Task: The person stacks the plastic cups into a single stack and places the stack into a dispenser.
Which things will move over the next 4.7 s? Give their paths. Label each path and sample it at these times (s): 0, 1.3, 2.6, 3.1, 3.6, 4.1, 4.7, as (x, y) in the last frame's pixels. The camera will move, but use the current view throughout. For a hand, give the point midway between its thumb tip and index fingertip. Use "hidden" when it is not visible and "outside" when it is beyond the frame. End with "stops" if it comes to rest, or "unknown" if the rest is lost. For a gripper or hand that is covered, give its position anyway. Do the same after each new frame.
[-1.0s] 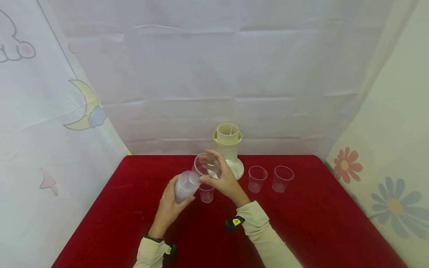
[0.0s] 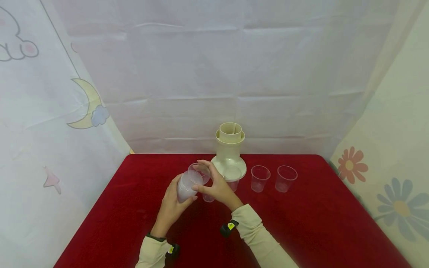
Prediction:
right hand: (200, 176) (215, 173) (252, 158) (256, 157) (264, 155) (266, 155) (274, 153)

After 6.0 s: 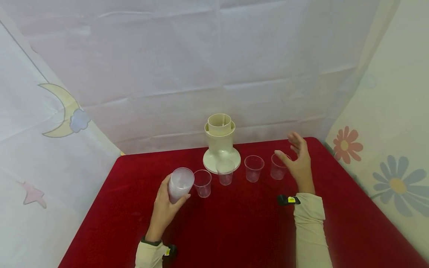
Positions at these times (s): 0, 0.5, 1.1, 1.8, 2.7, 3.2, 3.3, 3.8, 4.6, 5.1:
clear plastic cup: (279, 166) (279, 166) (279, 166) (279, 166) (278, 164) (281, 155) (281, 155) (282, 152) (278, 147) (273, 146)
right hand: (290, 143) (293, 145) (291, 150) (286, 156) (284, 158) (288, 152) (289, 151) (290, 148) (286, 144) (283, 142)

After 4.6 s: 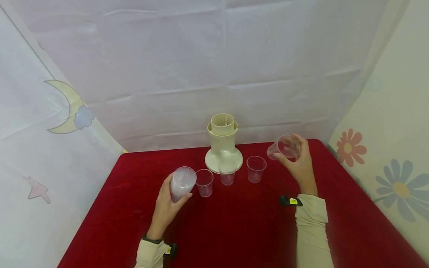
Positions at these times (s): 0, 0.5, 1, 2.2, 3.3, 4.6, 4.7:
clear plastic cup: (284, 148) (279, 147) (262, 148) (220, 161) (199, 174) hidden hidden
right hand: (289, 145) (286, 143) (269, 144) (225, 160) (201, 173) stops

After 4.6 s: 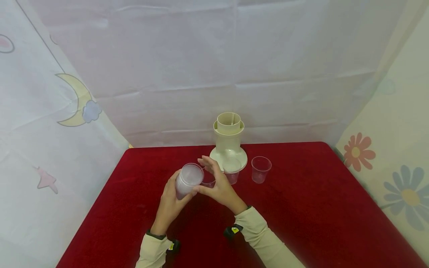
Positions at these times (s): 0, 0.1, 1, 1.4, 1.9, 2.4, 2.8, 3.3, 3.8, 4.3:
right hand: (202, 173) (203, 172) (215, 164) (219, 161) (226, 158) (241, 152) (252, 148) (272, 144) (284, 146) (279, 149)

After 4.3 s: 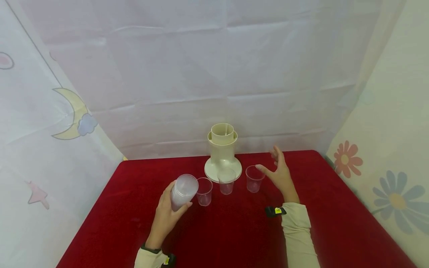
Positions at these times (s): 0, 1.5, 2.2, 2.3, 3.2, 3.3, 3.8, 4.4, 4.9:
clear plastic cup: (254, 179) (254, 179) (254, 178) (254, 178) (254, 177) (254, 176) (256, 175) (256, 172) (256, 169)
right hand: (271, 156) (262, 171) (259, 174) (259, 174) (258, 172) (258, 172) (259, 170) (259, 168) (259, 166)

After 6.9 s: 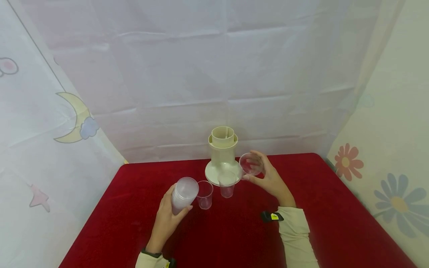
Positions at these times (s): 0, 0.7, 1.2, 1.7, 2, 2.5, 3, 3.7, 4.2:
clear plastic cup: (249, 165) (243, 166) (237, 169) (225, 171) (222, 173) (212, 178) (202, 184) (195, 186) hidden
right hand: (253, 165) (246, 165) (242, 167) (231, 170) (226, 172) (216, 177) (204, 184) stops

